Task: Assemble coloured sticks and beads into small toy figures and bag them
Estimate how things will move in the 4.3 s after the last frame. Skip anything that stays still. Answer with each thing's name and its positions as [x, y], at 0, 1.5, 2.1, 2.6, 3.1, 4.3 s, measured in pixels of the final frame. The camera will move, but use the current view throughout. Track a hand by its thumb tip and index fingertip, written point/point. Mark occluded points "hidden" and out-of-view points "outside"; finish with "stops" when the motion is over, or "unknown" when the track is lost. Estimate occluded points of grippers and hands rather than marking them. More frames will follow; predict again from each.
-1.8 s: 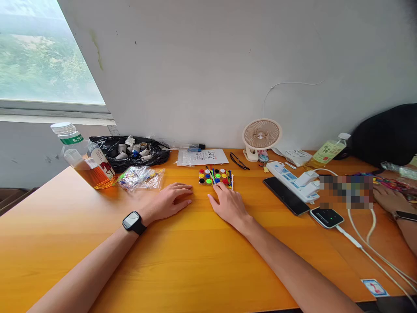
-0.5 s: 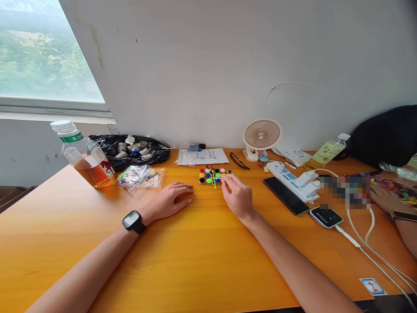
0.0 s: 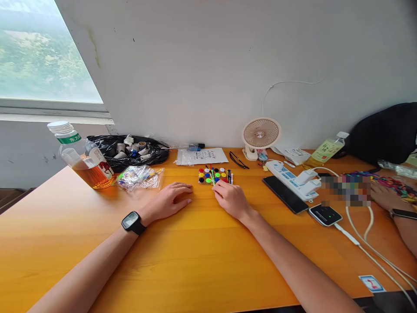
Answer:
green plastic arrow stick: [213, 178] [213, 182] [215, 191] [213, 193] [209, 188] hidden
right hand: [217, 190]/[213, 194] [218, 188]/[215, 188] [216, 188]/[213, 189] [217, 188]/[214, 191] [213, 189]/[210, 190] [222, 186]/[212, 182]

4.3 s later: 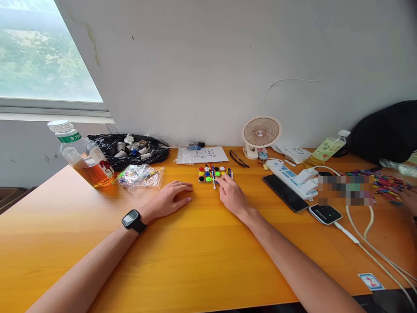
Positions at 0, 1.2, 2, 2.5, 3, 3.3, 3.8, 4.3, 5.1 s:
green plastic arrow stick: hidden [209, 191] [204, 199] stops
green round plastic bead: [208, 179] [208, 179] [202, 200] stops
left hand: [191, 199]/[195, 191] [193, 206]/[198, 193] [195, 199]/[205, 198] [197, 208]/[204, 206] [198, 209]/[203, 205] [193, 198]/[200, 184] [185, 188]/[187, 188] [184, 190]/[187, 192] [185, 190]/[188, 192]
right hand: [222, 184]/[212, 181] [217, 188]/[210, 191] [211, 200]/[205, 202] [211, 201]/[207, 206] [211, 201]/[206, 196] [214, 189]/[213, 189] [221, 188]/[214, 188] [221, 192]/[210, 189] [221, 192]/[210, 186]

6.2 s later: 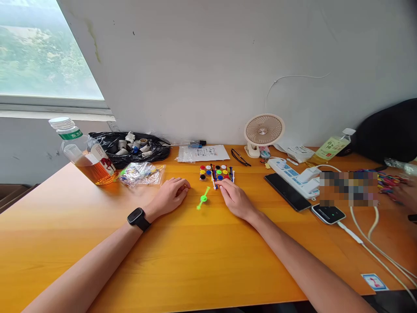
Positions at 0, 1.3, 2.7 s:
green plastic arrow stick: [204, 198] [204, 198] [184, 184]
green round plastic bead: [204, 198] [204, 198] [182, 186]
left hand: [187, 189]/[189, 190] [187, 189]/[190, 191] [185, 185]/[185, 180]

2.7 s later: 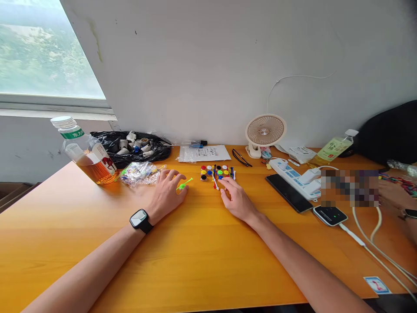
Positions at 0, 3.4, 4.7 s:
blue plastic arrow stick: hidden [210, 184] [206, 203]
blue round plastic bead: [210, 172] [210, 172] [205, 203]
right hand: [222, 189]/[214, 183] [217, 191]/[213, 187] [212, 203]/[207, 209]

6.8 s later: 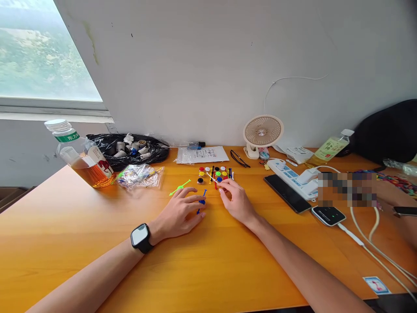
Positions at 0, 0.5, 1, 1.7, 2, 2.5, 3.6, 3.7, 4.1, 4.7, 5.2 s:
blue plastic arrow stick: [202, 201] [187, 183] [182, 187] stops
blue round plastic bead: [202, 202] [192, 194] [182, 187] stops
white plastic arrow stick: [212, 179] [215, 175] [214, 175] [213, 181] [214, 190] [211, 202] [207, 203] [207, 203] [206, 205] [207, 206] [202, 222]
white round plastic bead: [207, 169] [207, 169] [207, 169] [207, 174] [208, 187] [203, 201] [204, 205] [204, 205] [204, 206] [203, 206] [201, 221]
left hand: [202, 212]/[208, 209] [182, 194]/[192, 192] [200, 212]/[209, 204] [201, 214]/[207, 192] [200, 214]/[203, 186] [201, 212]/[206, 192] [200, 209]/[209, 205] [199, 209]/[208, 206] [201, 212]/[207, 210] [201, 214]/[207, 204] [193, 197]/[197, 189]
right hand: [220, 188]/[215, 187] [218, 190]/[214, 178] [215, 193]/[209, 180] [217, 192]/[212, 192] [218, 192]/[221, 205] [222, 192]/[226, 209] [209, 198]/[210, 204] [208, 200]/[209, 202] [207, 202]/[208, 205] [215, 191]/[215, 190] [220, 185]/[219, 193]

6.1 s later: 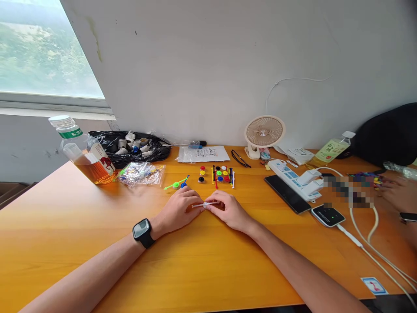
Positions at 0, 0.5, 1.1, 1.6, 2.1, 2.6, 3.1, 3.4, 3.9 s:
white plastic arrow stick: [205, 204] [205, 205] [208, 210] [208, 210] [208, 210] [208, 210] [208, 210] [206, 200] [190, 189]
white round plastic bead: [206, 205] [205, 206] [206, 209] [206, 209] [206, 209] [206, 209] [206, 209] [198, 200] [188, 190]
left hand: [204, 207]/[206, 206] [205, 208]/[205, 209] [199, 201]/[202, 192] [194, 194]/[198, 188] [208, 222]/[215, 208] [207, 218]/[213, 203] [200, 204]/[205, 193] [202, 211]/[209, 209] [192, 192]/[193, 186]
right hand: [206, 205]/[204, 205] [205, 206]/[206, 208] [214, 192]/[212, 191] [222, 183]/[220, 194] [218, 193]/[214, 189] [217, 195]/[213, 191] [218, 194]/[214, 192] [217, 195]/[215, 193] [218, 192]/[215, 185]

